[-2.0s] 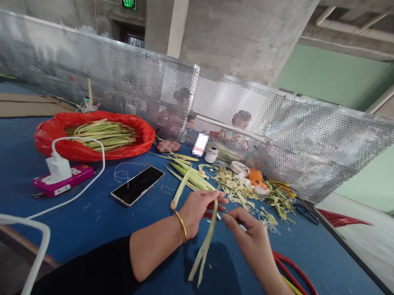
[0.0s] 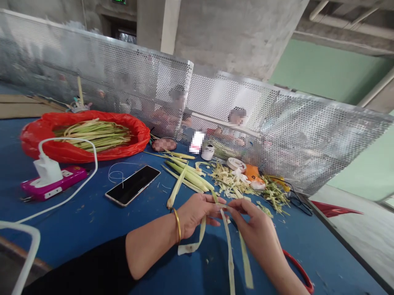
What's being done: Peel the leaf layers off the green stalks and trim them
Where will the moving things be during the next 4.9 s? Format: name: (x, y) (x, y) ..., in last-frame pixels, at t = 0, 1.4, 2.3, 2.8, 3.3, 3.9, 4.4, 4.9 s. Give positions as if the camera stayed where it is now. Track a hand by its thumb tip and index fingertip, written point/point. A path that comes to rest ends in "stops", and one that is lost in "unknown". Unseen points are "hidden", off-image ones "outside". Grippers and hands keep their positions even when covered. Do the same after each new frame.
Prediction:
green stalk with split leaf layers: (219, 210) (226, 224) (209, 211) (215, 217) (216, 210) (217, 210) (216, 212) (214, 207)
left hand: (230, 207)/(227, 204) (239, 245)/(240, 255) (216, 195)/(221, 202) (225, 202)/(224, 208) (220, 194)/(221, 200) (216, 197)/(220, 203) (220, 201)/(221, 207) (213, 199)/(218, 200)
right hand: (230, 207)/(229, 210) (220, 212)/(220, 220) (207, 237)/(194, 227) (220, 220)/(213, 222) (225, 209)/(225, 219) (224, 209)/(224, 220) (230, 207)/(228, 217) (225, 202)/(227, 212)

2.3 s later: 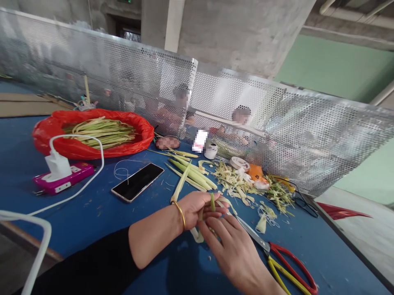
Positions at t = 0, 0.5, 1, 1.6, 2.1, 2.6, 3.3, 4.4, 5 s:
green stalk with split leaf layers: (212, 208) (218, 215) (219, 208) (220, 208) (219, 209) (216, 205) (214, 200) (226, 214) (223, 212)
left hand: (219, 193)/(224, 200) (228, 200)/(226, 206) (223, 192)/(224, 198) (219, 195)/(223, 201) (223, 199)/(224, 205) (216, 197)/(221, 198) (217, 191)/(220, 195) (238, 212)/(234, 217) (234, 207)/(229, 205)
right hand: (210, 234)/(197, 224) (223, 218)/(215, 219) (228, 207)/(228, 217) (227, 207)/(227, 217) (233, 205)/(231, 215) (228, 200)/(230, 210) (223, 214)/(216, 206) (230, 199)/(230, 211) (231, 199)/(230, 211)

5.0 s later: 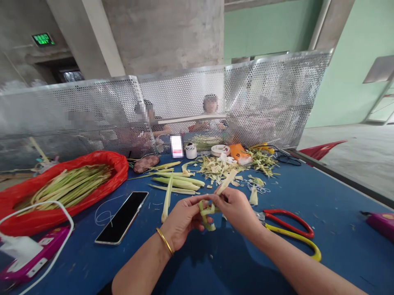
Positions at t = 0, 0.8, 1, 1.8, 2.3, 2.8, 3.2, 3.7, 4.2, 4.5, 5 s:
green stalk with split leaf layers: (207, 210) (209, 206) (210, 206) (201, 202) (203, 203) (203, 199) (204, 201) (205, 202) (210, 209) (216, 212) (230, 236)
left hand: (213, 201)/(212, 200) (217, 205)/(217, 200) (219, 208)/(217, 195) (203, 199)/(202, 197) (207, 201)/(205, 201) (205, 199)/(202, 198) (205, 203)/(204, 202) (205, 203)/(204, 204) (211, 208)/(212, 212) (214, 211)/(214, 216) (231, 240)/(229, 242)
right hand: (211, 194)/(216, 205) (214, 193)/(223, 206) (215, 192)/(224, 206) (216, 203)/(209, 203) (226, 186)/(221, 191) (211, 206)/(224, 223) (210, 208)/(224, 223) (214, 208)/(225, 221) (211, 201)/(220, 210) (210, 197)/(219, 210) (222, 181)/(229, 192)

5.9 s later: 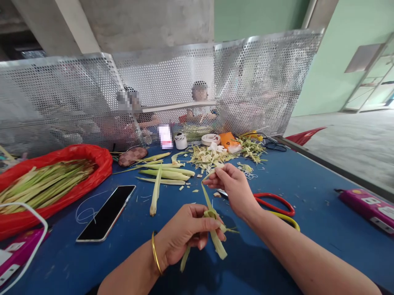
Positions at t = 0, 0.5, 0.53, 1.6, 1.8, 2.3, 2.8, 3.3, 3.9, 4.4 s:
green stalk with split leaf layers: (213, 221) (195, 197) (193, 197) (184, 197) (188, 197) (185, 200) (187, 193) (188, 188) (195, 195) (193, 197)
left hand: (223, 222)/(221, 226) (194, 189)/(198, 187) (193, 188)/(197, 187) (182, 180)/(194, 183) (188, 183)/(195, 185) (189, 182)/(192, 180) (196, 191)/(195, 182) (191, 186)/(189, 180) (197, 191)/(200, 195) (198, 197)/(194, 201)
right hand: (213, 167)/(216, 175) (205, 173)/(194, 187) (203, 177)/(193, 192) (194, 208)/(195, 211) (190, 209)/(198, 219) (188, 224)/(190, 234) (194, 190)/(199, 200) (203, 190)/(214, 201) (199, 188)/(204, 196) (202, 189)/(206, 197)

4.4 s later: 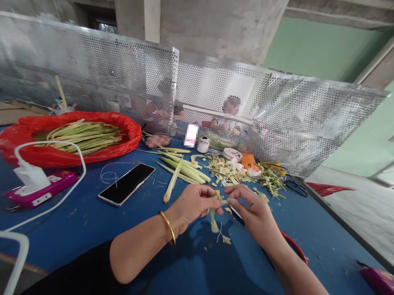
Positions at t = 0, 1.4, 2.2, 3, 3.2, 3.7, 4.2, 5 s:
green stalk with split leaf layers: (217, 201) (216, 195) (215, 192) (219, 198) (215, 192) (214, 194) (212, 196) (224, 206)
left hand: (224, 203)/(218, 205) (227, 197)/(217, 195) (219, 190)/(214, 187) (222, 189)/(220, 196) (222, 188)/(220, 184) (222, 191)/(218, 188) (221, 190)/(219, 187) (230, 208)/(233, 217)
right hand: (229, 197)/(229, 206) (223, 197)/(223, 206) (221, 201)/(221, 214) (234, 196)/(230, 190) (219, 208)/(214, 210) (211, 208)/(212, 219) (210, 210)/(214, 222) (222, 197)/(219, 204)

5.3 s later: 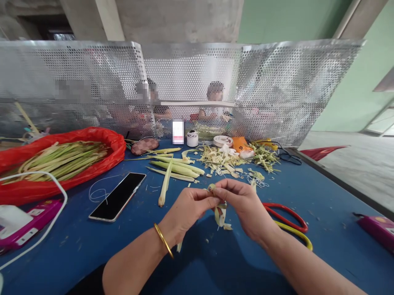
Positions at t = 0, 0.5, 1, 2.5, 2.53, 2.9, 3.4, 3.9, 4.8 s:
green stalk with split leaf layers: (215, 197) (216, 199) (213, 197) (207, 192) (207, 192) (206, 193) (206, 192) (212, 196) (210, 201)
left hand: (223, 197)/(225, 208) (227, 201)/(227, 213) (224, 202)/(224, 213) (210, 187)/(212, 181) (210, 187)/(212, 181) (210, 186)/(210, 178) (210, 183)/(209, 185) (215, 190)/(213, 196) (219, 193)/(218, 205)
right hand: (214, 188)/(216, 194) (214, 185)/(215, 193) (210, 191)/(214, 199) (203, 202)/(204, 211) (203, 202)/(204, 211) (203, 202)/(204, 213) (218, 183)/(217, 183) (217, 185)/(220, 195) (212, 187)/(210, 197)

